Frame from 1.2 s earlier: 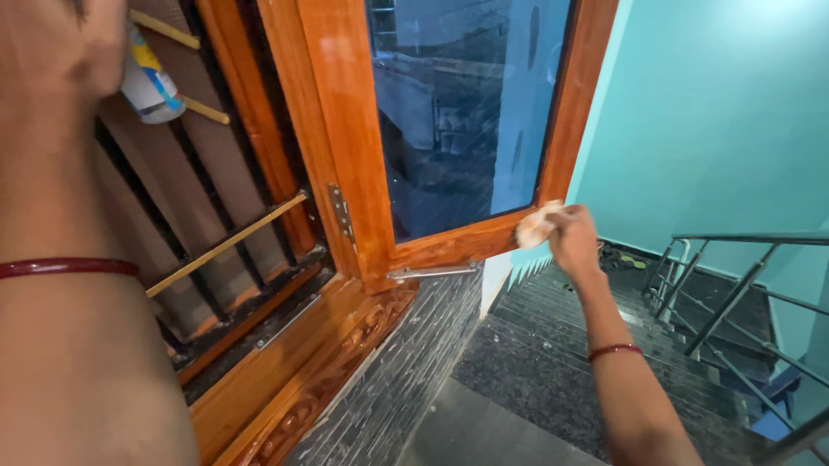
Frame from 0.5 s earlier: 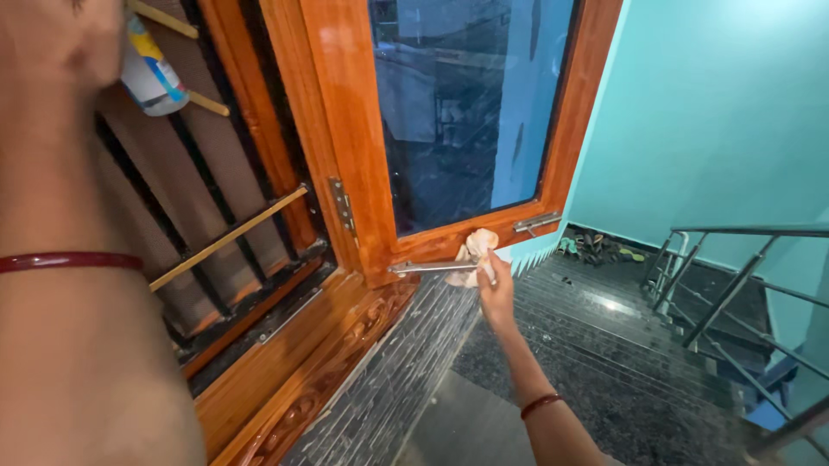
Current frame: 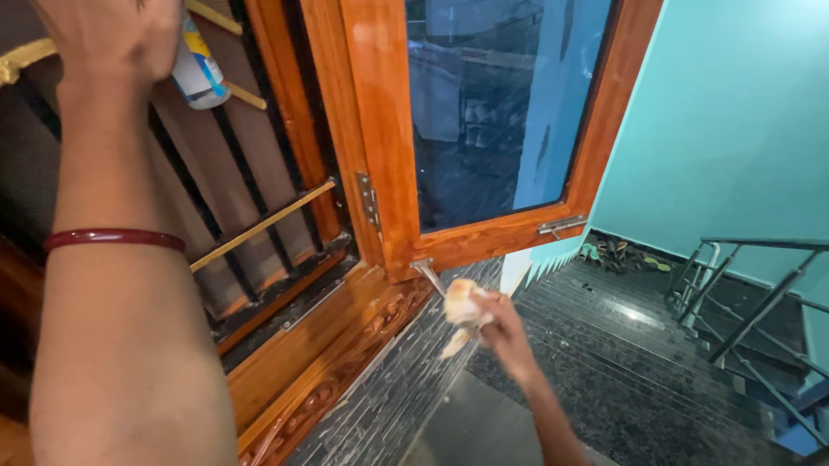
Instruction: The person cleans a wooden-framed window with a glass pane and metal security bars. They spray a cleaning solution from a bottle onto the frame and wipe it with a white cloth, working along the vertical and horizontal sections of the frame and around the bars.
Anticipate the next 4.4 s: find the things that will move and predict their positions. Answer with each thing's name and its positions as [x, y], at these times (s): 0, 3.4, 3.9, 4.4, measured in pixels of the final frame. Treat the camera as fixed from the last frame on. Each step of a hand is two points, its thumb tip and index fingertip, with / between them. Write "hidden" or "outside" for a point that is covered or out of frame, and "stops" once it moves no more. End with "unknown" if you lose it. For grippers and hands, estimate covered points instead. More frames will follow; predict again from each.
clear spray bottle with colorful label: [194, 62] outside outside outside
white cleaning cloth: [462, 311] outside outside outside
left hand: outside/[135, 21] outside outside outside
right hand: [485, 326]/[471, 300] [6, 21]/[45, 36] unknown

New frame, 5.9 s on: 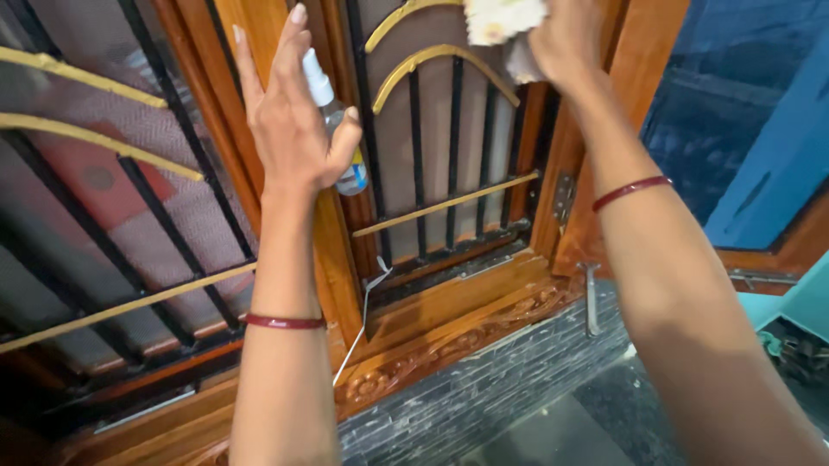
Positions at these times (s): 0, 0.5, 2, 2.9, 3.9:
white cleaning cloth: [505, 25] [532, 1] [560, 50] [520, 174] [430, 273]
left hand: [351, 113]/[301, 37] [356, 113]/[304, 37] [354, 121]/[302, 47] [351, 114]/[294, 48] [346, 111]/[276, 41]
right hand: [554, 13]/outside [552, 21]/outside [573, 77]/[583, 40] [514, 195]/[508, 171] [447, 272]/[434, 268]

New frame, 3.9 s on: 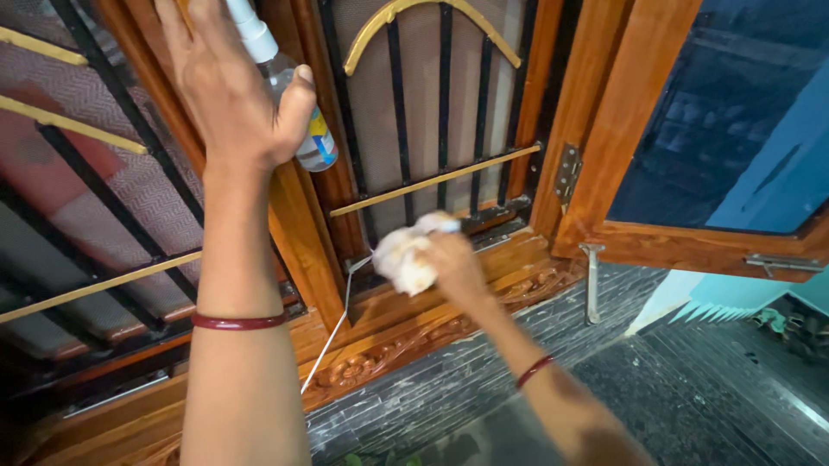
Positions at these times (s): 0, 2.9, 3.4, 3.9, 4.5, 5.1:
clear spray bottle with colorful label: [301, 110] [307, 107] [292, 103] [268, 94] [254, 85] [252, 85]
white cleaning cloth: [412, 252] [386, 318] [529, 268] [476, 184] outside outside
left hand: [307, 68]/outside [308, 70]/[263, 27] [302, 68]/outside [281, 52]/outside [262, 42]/outside [254, 28]/outside
right hand: [430, 252]/[416, 247] [379, 344]/[365, 333] [529, 287]/[529, 268] unknown

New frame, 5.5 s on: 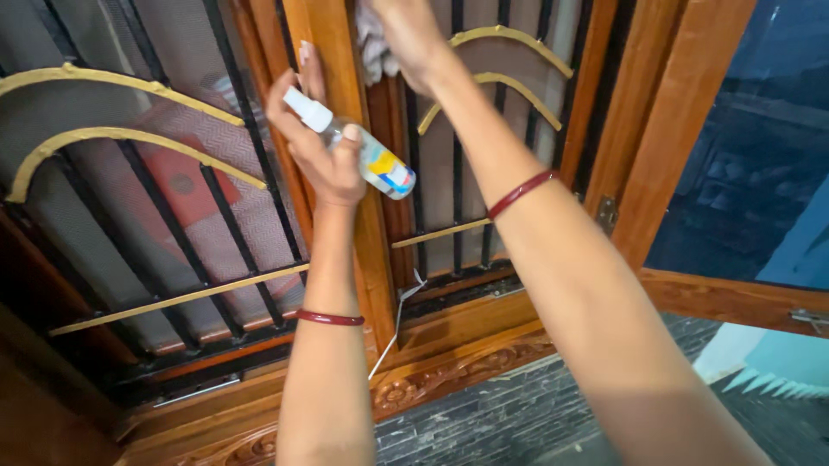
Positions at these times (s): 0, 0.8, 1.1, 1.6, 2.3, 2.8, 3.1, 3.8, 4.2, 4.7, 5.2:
clear spray bottle with colorful label: [367, 155] [354, 176] [379, 176] [388, 176] [386, 178] [388, 182] [391, 185] [371, 186] [367, 182] [369, 189] [382, 190]
white cleaning cloth: [404, 136] [403, 273] [426, 336] [454, 321] [570, 291] [460, 355] [538, 337] [619, 349] [609, 367] [628, 343] [636, 346]
left hand: [352, 125]/[291, 71] [329, 145]/[300, 95] [360, 150]/[312, 110] [376, 144]/[315, 116] [371, 149]/[313, 122] [374, 153]/[313, 125] [378, 158]/[315, 130] [354, 165]/[314, 151] [339, 161]/[337, 175] [341, 163]/[339, 175] [349, 168]/[343, 173]

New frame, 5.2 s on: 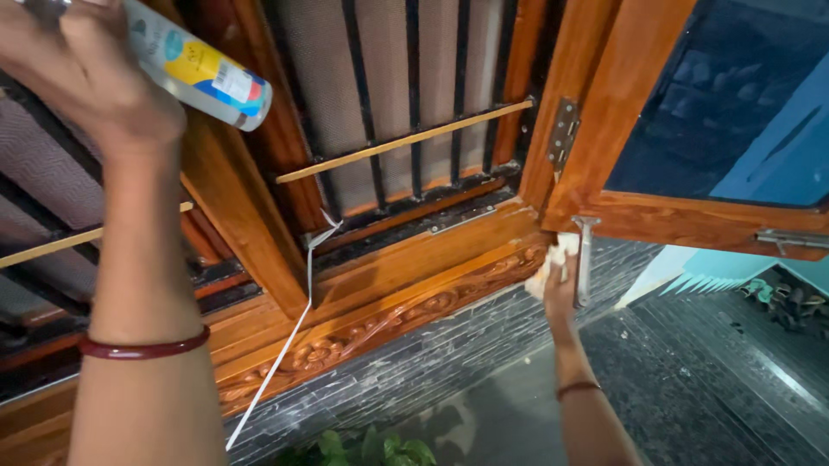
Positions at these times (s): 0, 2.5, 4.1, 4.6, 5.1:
clear spray bottle with colorful label: [175, 58] [197, 68] [171, 69] hidden hidden
white cleaning cloth: [553, 263] [452, 314] [376, 330] [410, 275] [326, 328]
left hand: [82, 7]/[79, 20] [98, 7]/[94, 44] [85, 9]/[70, 10] unknown
right hand: [555, 259]/[568, 250] [445, 336]/[428, 325] [371, 358]/[361, 353] [415, 300]/[396, 285] [317, 351]/[297, 354]

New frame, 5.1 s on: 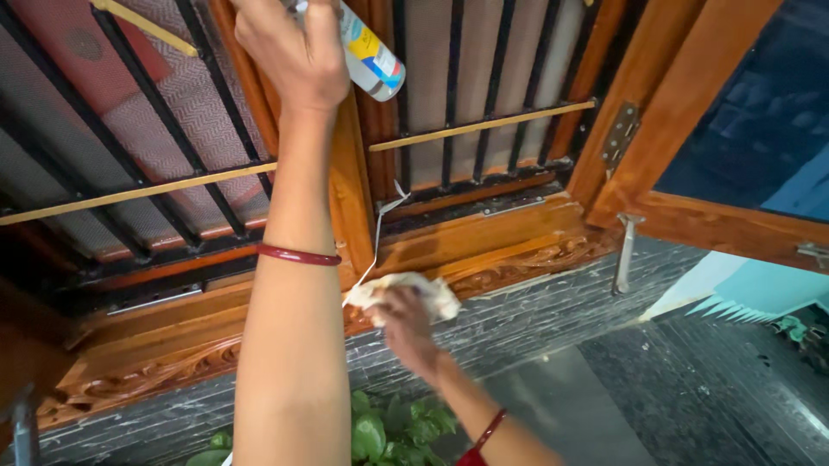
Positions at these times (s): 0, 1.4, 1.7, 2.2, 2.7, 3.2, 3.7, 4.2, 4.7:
clear spray bottle with colorful label: hidden [348, 56] [352, 83] [335, 105] [314, 125] [311, 149] [355, 160] [358, 162] [367, 170]
white cleaning cloth: [402, 294] [448, 255] [510, 129] outside outside [389, 218] [418, 238] [618, 201] [601, 266]
right hand: [390, 313]/[375, 312] [465, 247]/[442, 237] [527, 155]/[526, 121] outside [348, 37]/outside [370, 257]/[367, 244] [429, 272]/[417, 261] [641, 200]/[646, 180] [604, 273]/[612, 264]

